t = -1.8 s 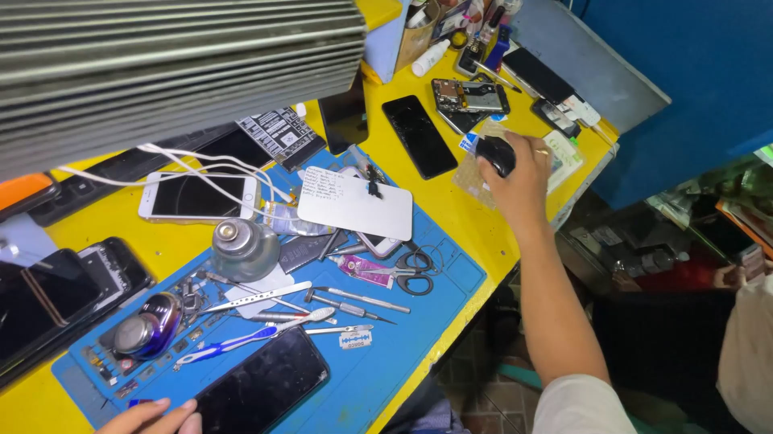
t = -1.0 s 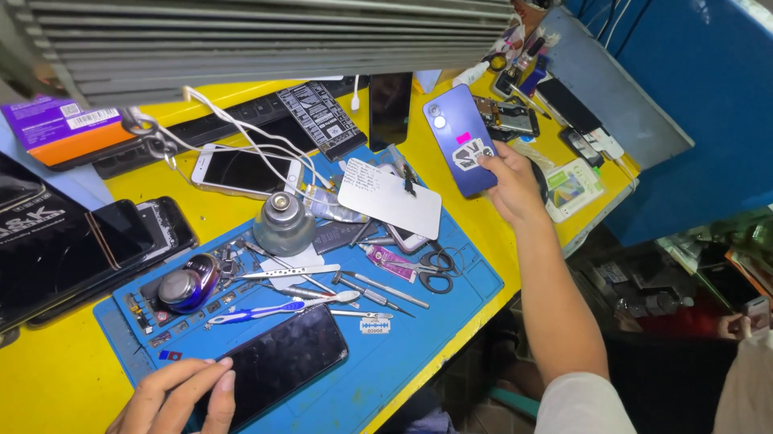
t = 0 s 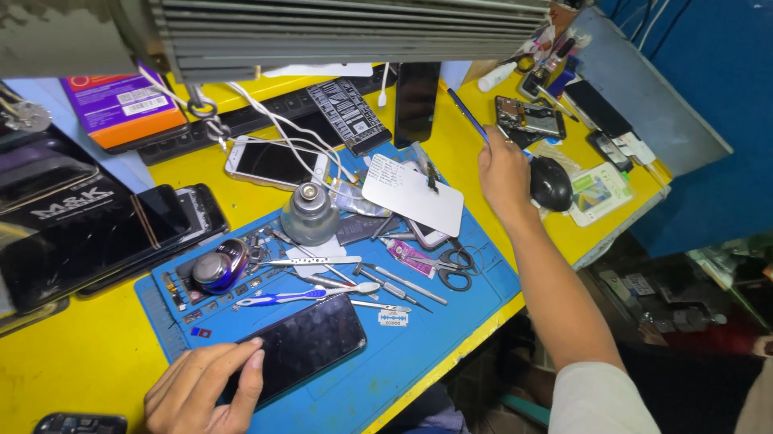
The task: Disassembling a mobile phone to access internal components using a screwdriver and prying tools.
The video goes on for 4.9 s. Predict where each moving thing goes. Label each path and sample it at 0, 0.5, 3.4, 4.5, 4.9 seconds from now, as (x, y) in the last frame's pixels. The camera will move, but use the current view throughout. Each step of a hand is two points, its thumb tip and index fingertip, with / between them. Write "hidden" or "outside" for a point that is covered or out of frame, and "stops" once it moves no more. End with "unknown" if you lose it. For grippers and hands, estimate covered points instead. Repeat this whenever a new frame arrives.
blue phone with stickers: (469, 116) (463, 132) stops
dark gray phone: (297, 350) (299, 343) (252, 412) (282, 314) (208, 309)
left hand: (255, 344)/(258, 345) (264, 346)/(266, 346) outside (288, 353)/(283, 297) (159, 322)/(243, 272)
right hand: (488, 148)/(487, 126) (427, 225)/(435, 192) (366, 184)/(368, 188) (351, 206)/(352, 205) (351, 210)/(351, 210)

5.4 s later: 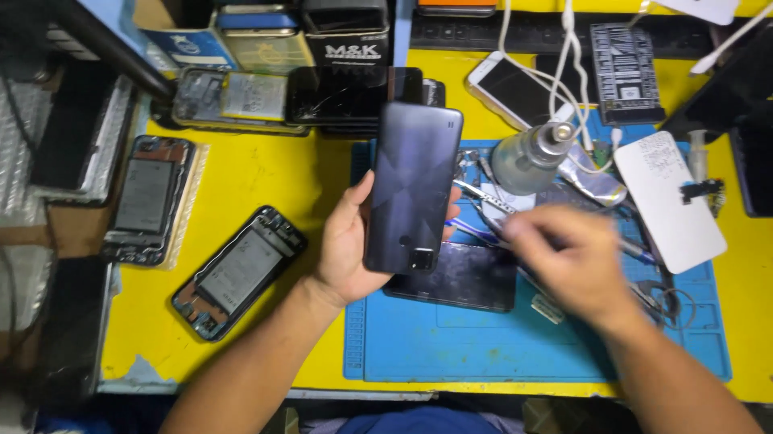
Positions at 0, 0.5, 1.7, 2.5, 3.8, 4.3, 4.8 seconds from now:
dark gray phone: (413, 188) (409, 188) (293, 138) (413, 222) (414, 225) (410, 228) (405, 214)
red phone with pink sticker: (453, 277) (453, 277) (447, 262) (557, 189) outside hidden hidden
left hand: (371, 173)/(441, 172) (365, 176)/(435, 170) (297, 167)/(296, 107) (409, 260)/(418, 210) (414, 264)/(423, 209) (412, 265)/(422, 208) (406, 247)/(413, 176)
right hand: (507, 232)/(503, 226) (471, 243)/(468, 251) (461, 307)/(457, 222) (617, 177)/(516, 177) outside/(769, 15) outside unknown

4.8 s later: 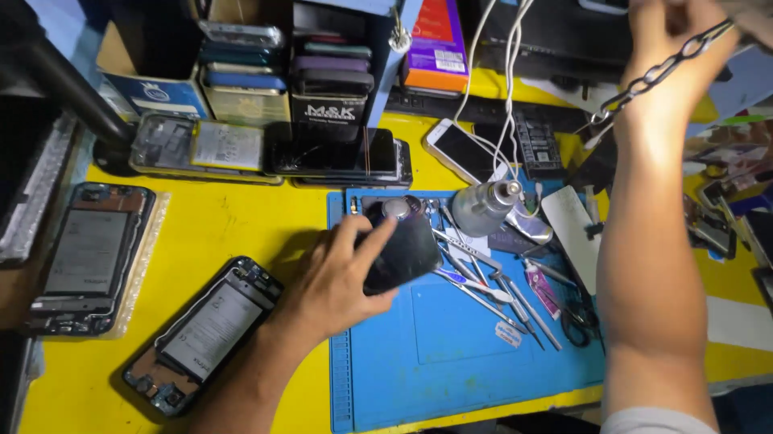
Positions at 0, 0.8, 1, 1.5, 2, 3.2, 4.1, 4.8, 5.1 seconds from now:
dark gray phone: (389, 256) (411, 276) (407, 285) (400, 291) (387, 239) (465, 27) (464, 36) (421, 78) (366, 213)
left hand: (386, 287)/(393, 221) (413, 278)/(411, 268) (394, 294)/(406, 274) (381, 301)/(397, 280) (383, 248)/(380, 213) (482, 42)/(472, 18) (480, 62)/(462, 16) (463, 97)/(436, 66) (394, 206)/(372, 193)

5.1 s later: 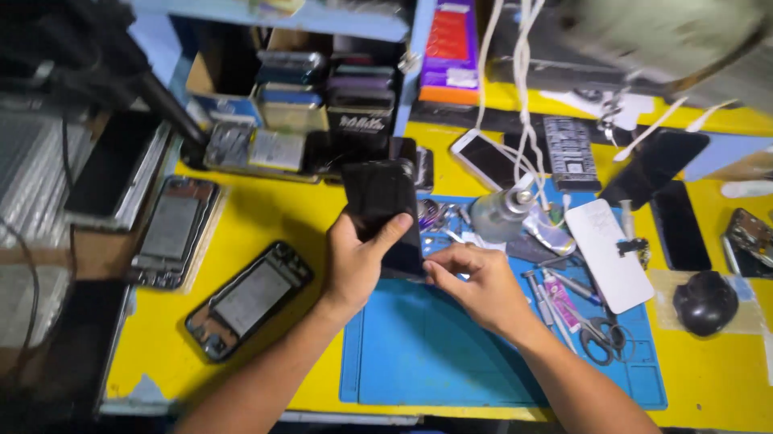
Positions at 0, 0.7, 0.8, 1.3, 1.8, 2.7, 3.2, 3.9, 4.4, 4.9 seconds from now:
dark gray phone: (384, 219) (380, 249) (379, 250) (377, 245) (431, 312) (402, 371) (399, 371) (408, 367) stops
blue and white toothbrush: (470, 291) (470, 291) (470, 291) (470, 291) (470, 291) (516, 260) (598, 265) stops
thin metal prying tool: hidden hidden hidden hidden hidden (572, 283) (600, 299) (555, 324) (556, 384) (556, 378)
left hand: (408, 215)/(392, 202) (402, 247)/(385, 237) (401, 248)/(384, 238) (387, 238)/(388, 217) (442, 329)/(434, 313) (404, 388)/(399, 367) (399, 377)/(395, 360) (411, 371)/(405, 358) (420, 380)/(414, 359) (422, 381)/(415, 359)
right hand: (427, 266)/(424, 264) (428, 309)/(427, 303) (433, 310)/(432, 304) (461, 287)/(462, 289) (524, 310)/(523, 311) (579, 295)/(589, 282) (618, 325)/(619, 312) (518, 328)/(526, 324) (500, 389)/(522, 380) (501, 381)/(521, 377)

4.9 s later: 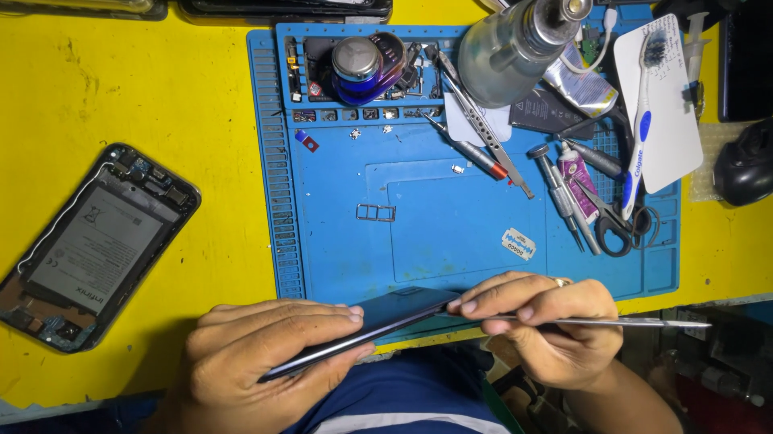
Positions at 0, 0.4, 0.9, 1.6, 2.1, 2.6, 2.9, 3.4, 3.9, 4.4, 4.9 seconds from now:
dark gray phone: (360, 334) (357, 332) (358, 323) (355, 322) (356, 327) (360, 329) (364, 326) (371, 334) (380, 332) (383, 337) (386, 355)
thin metal prying tool: (580, 321) (568, 358) (519, 375) (518, 339) (506, 370) (497, 363) (499, 361) (499, 382) (495, 392) (499, 388) (504, 415)
left hand: (376, 348)/(361, 323) (371, 343)/(355, 321) (368, 333)/(349, 312) (365, 338)/(346, 314) (369, 336)/(347, 319) (375, 337)/(355, 321) (368, 344)/(364, 315) (385, 349)/(378, 317) (390, 341)/(392, 298) (388, 340)/(396, 295) (402, 348)/(407, 309)
right hand: (493, 324)/(524, 321) (474, 343)/(501, 341) (449, 347)/(475, 349) (463, 334)/(483, 338) (430, 344)/(463, 362) (428, 342)/(458, 351) (438, 348)/(467, 354) (424, 361)/(455, 366) (416, 359)/(453, 377) (437, 373)/(467, 382) (463, 406)/(460, 408)

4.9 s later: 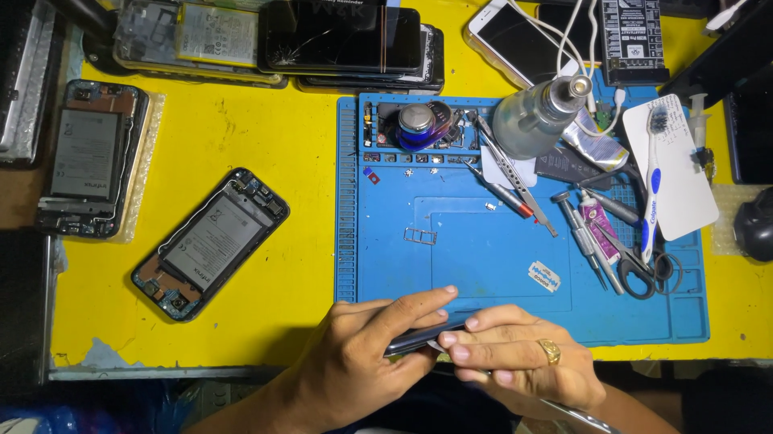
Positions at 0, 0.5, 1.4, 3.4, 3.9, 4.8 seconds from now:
dark gray phone: (430, 334) (429, 337) hidden hidden hidden (450, 270)
thin metal prying tool: (525, 391) (523, 391) (522, 397) hidden hidden (669, 350)
left hand: (441, 335)/(450, 293) (451, 339)/(449, 293) (440, 315)/(463, 304) unknown
right hand: (491, 384)/(488, 382) (467, 378)/(483, 377) (474, 374)/(508, 381) unknown

